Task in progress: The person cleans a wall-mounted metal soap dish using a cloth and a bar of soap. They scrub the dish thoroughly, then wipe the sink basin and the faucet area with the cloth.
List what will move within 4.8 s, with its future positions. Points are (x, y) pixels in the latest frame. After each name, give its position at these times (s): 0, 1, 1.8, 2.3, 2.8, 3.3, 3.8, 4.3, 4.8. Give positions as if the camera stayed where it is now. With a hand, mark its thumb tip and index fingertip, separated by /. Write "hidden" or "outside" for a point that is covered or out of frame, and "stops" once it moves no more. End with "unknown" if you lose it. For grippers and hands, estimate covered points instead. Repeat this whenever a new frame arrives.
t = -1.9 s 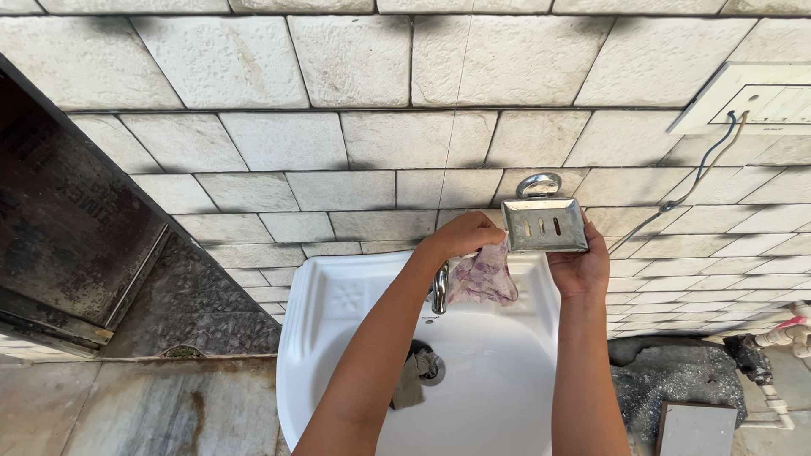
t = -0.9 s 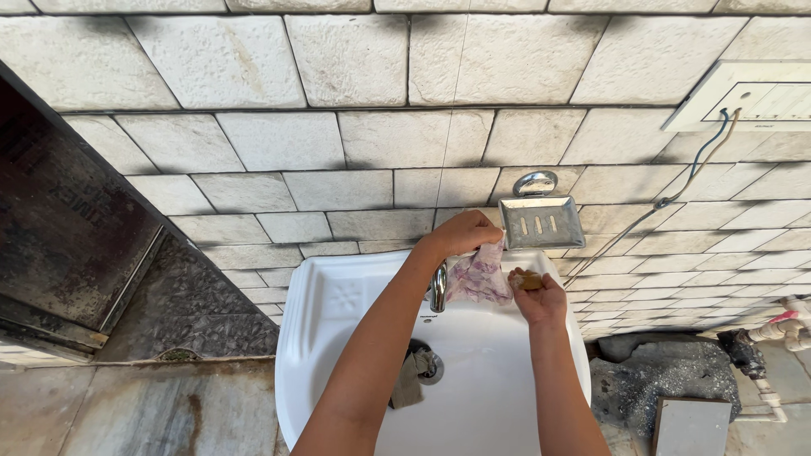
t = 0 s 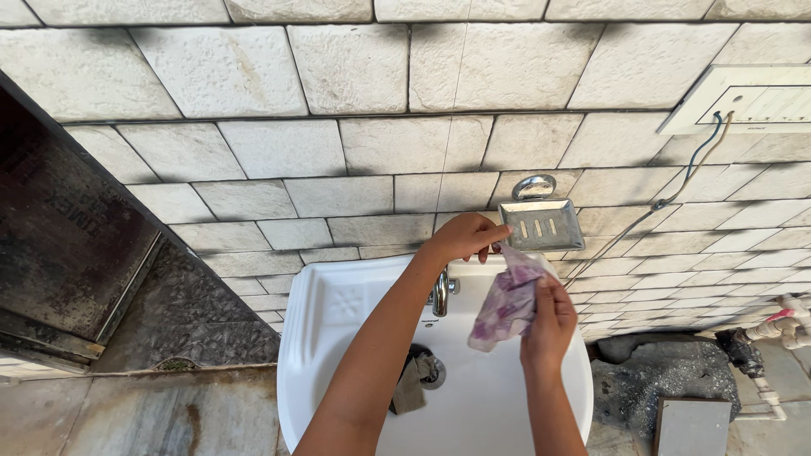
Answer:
purple and white cloth: (508, 299) (507, 225) (527, 219) (508, 210) (491, 220) (532, 208) (563, 230) (538, 230) (497, 243)
left hand: (509, 230)/(492, 252) (473, 236)/(479, 229) (475, 236)/(479, 238) (479, 236)/(481, 239) (479, 237)/(481, 242) (481, 238)/(481, 243) (479, 234)/(482, 239) stops
right hand: (544, 281)/(534, 273) (529, 244)/(512, 228) (546, 220)/(547, 213) (514, 222)/(520, 225) (501, 236)/(510, 232) (537, 213)/(545, 218) (576, 206)/(575, 202) (553, 214)/(560, 203) (501, 239)/(501, 216)

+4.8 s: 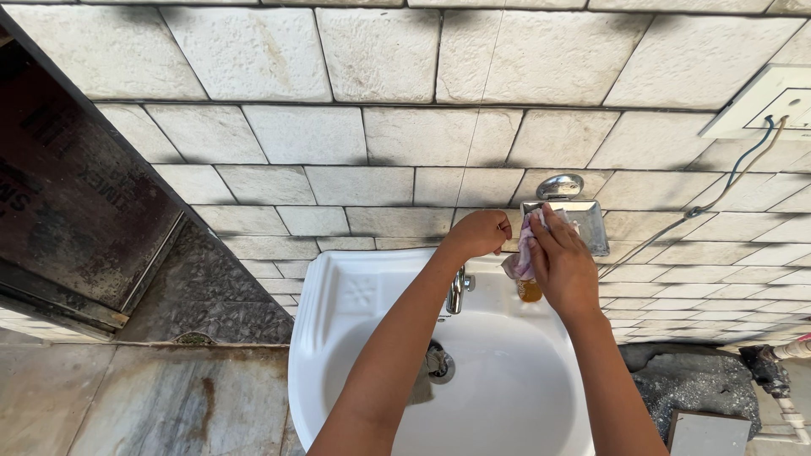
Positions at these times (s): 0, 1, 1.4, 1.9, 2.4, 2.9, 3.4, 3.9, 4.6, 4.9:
purple and white cloth: (525, 247) (563, 220) (565, 238) (610, 227) (616, 229) (611, 224) (524, 261) (586, 265) (591, 262) (562, 265)
left hand: (499, 237)/(506, 239) (501, 240)/(507, 244) (513, 237)/(510, 242) (535, 239)/(515, 247) (535, 243)/(517, 248) (530, 241)/(509, 248) (530, 243)/(506, 248) (531, 244)/(497, 255) (532, 247)/(499, 256) (535, 241)/(503, 251)
right hand: (530, 243)/(531, 219) (561, 223)/(566, 221) (573, 240)/(583, 232) (630, 237)/(619, 222) (618, 234)/(612, 207) (619, 221)/(611, 203) (546, 240)/(538, 226) (616, 248)/(612, 225) (606, 237)/(599, 209) (584, 252)/(579, 231)

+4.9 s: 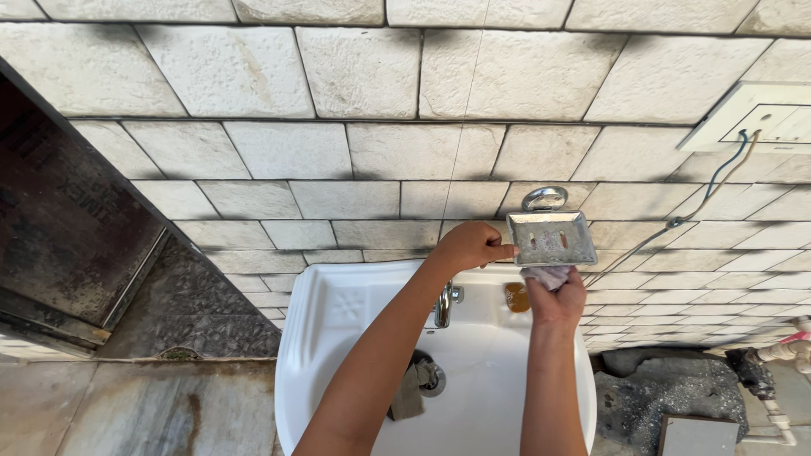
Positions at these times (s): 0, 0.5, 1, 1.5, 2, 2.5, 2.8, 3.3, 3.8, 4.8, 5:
purple and white cloth: (547, 274) (534, 269) (534, 273) (561, 273) (645, 257) (539, 236) (544, 242) (567, 233) (540, 243) (534, 232) (533, 260)
left hand: (520, 251)/(489, 261) (521, 258)/(489, 263) (520, 255)/(484, 259) (518, 257)/(483, 263) (516, 254)/(487, 262) (488, 257)/(507, 251) (503, 257)/(508, 259) (506, 269)/(504, 261) (504, 267)/(507, 256) stops
right hand: (569, 261)/(564, 240) (562, 241)/(551, 227) (554, 255)/(547, 235) (582, 248)/(572, 227) (665, 254)/(668, 230) (548, 247)/(542, 218) (552, 255)/(552, 228) (598, 230)/(608, 218) (531, 268)/(519, 246) (534, 249)/(518, 223) (541, 275)/(519, 252)

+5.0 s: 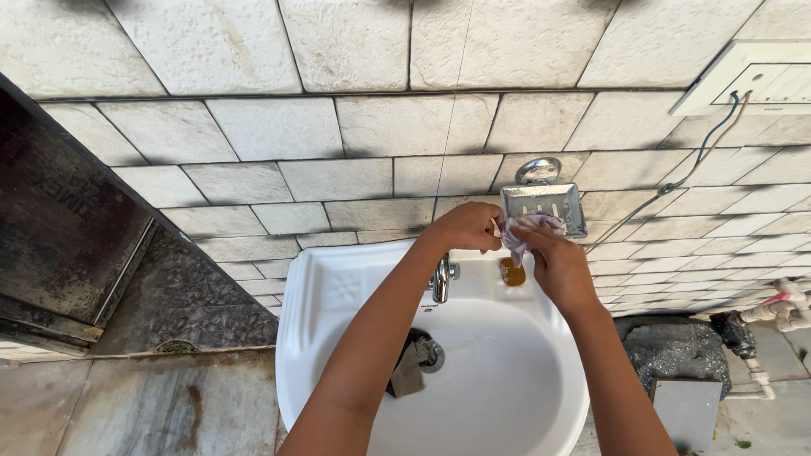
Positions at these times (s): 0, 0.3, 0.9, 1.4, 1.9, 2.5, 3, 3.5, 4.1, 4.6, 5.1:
purple and white cloth: (528, 233) (527, 211) (535, 213) (548, 197) (524, 207) (545, 219) (557, 206) (547, 204) (541, 213) (527, 218) (525, 217)
left hand: (495, 246)/(498, 233) (498, 245)/(502, 234) (506, 246)/(500, 238) (504, 246)/(499, 240) (502, 248)/(499, 238) (501, 250)/(497, 242) (501, 250)/(499, 243) (501, 252)/(499, 244) (488, 257)/(488, 248) (492, 259)/(496, 222) (497, 258)/(498, 220)
right hand: (537, 248)/(514, 226) (530, 228)/(513, 208) (539, 227)/(537, 213) (546, 200)/(558, 192) (520, 205)/(530, 200) (538, 218)/(545, 211) (545, 206)/(554, 202) (539, 205)/(547, 200) (515, 223)/(515, 199) (524, 229)/(526, 198) (520, 221)/(524, 195)

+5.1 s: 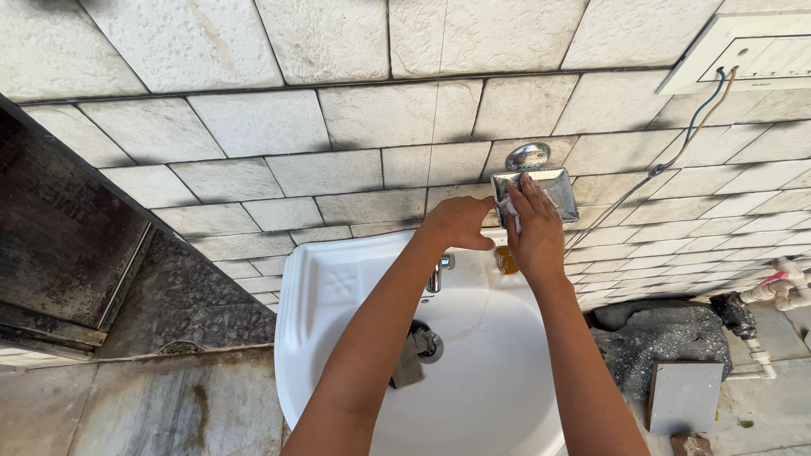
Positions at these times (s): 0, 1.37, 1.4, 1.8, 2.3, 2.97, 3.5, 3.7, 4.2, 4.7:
purple and white cloth: (512, 206) (493, 198) (494, 202) (506, 207) (550, 226) (567, 222) (503, 237) (524, 203) (570, 238) (534, 240)
left hand: (487, 249)/(487, 211) (485, 250)/(483, 213) (485, 250)/(483, 213) (487, 249)/(486, 209) (503, 231)/(487, 223) (507, 225)/(486, 220) (501, 226)/(478, 214) (503, 225)/(476, 215) (506, 228)/(482, 220) (514, 250)/(487, 229)
right hand: (508, 211)/(510, 185) (502, 211)/(496, 180) (498, 214)/(488, 183) (517, 223)/(504, 198) (596, 205)/(553, 188) (586, 207)/(574, 180) (538, 220)/(523, 199) (542, 200)/(528, 179) (592, 232)/(586, 216) (553, 206)/(547, 207)

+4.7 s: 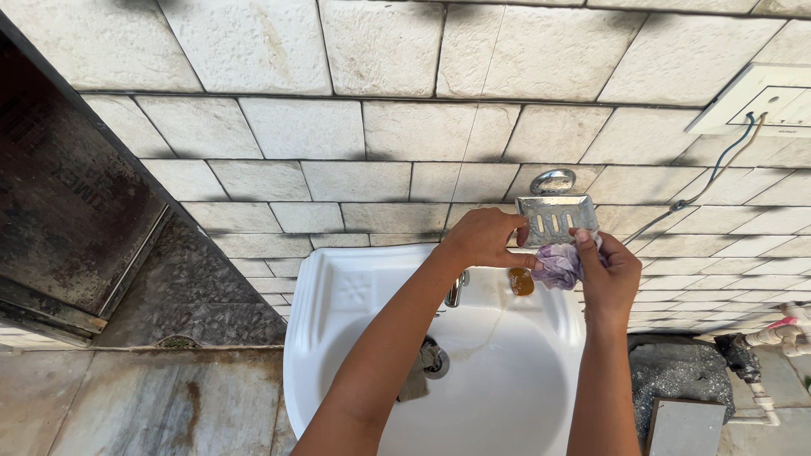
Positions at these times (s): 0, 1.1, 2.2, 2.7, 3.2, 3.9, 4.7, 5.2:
purple and white cloth: (560, 263) (567, 257) (534, 239) (523, 247) (549, 211) (527, 219) (579, 213) (562, 252)
left hand: (540, 272)/(512, 248) (533, 230)/(504, 245) (496, 234)/(493, 238) (498, 238)/(495, 239) (500, 237)/(499, 239) (512, 245)/(506, 243) (518, 251)/(505, 245) (519, 255)/(505, 245)
right hand: (582, 232)/(574, 232) (627, 231)/(607, 236) (555, 248)/(536, 218) (542, 233)/(536, 221) (550, 215)/(565, 200) (540, 211)/(531, 203) (595, 239)/(578, 209) (580, 227)/(578, 217)

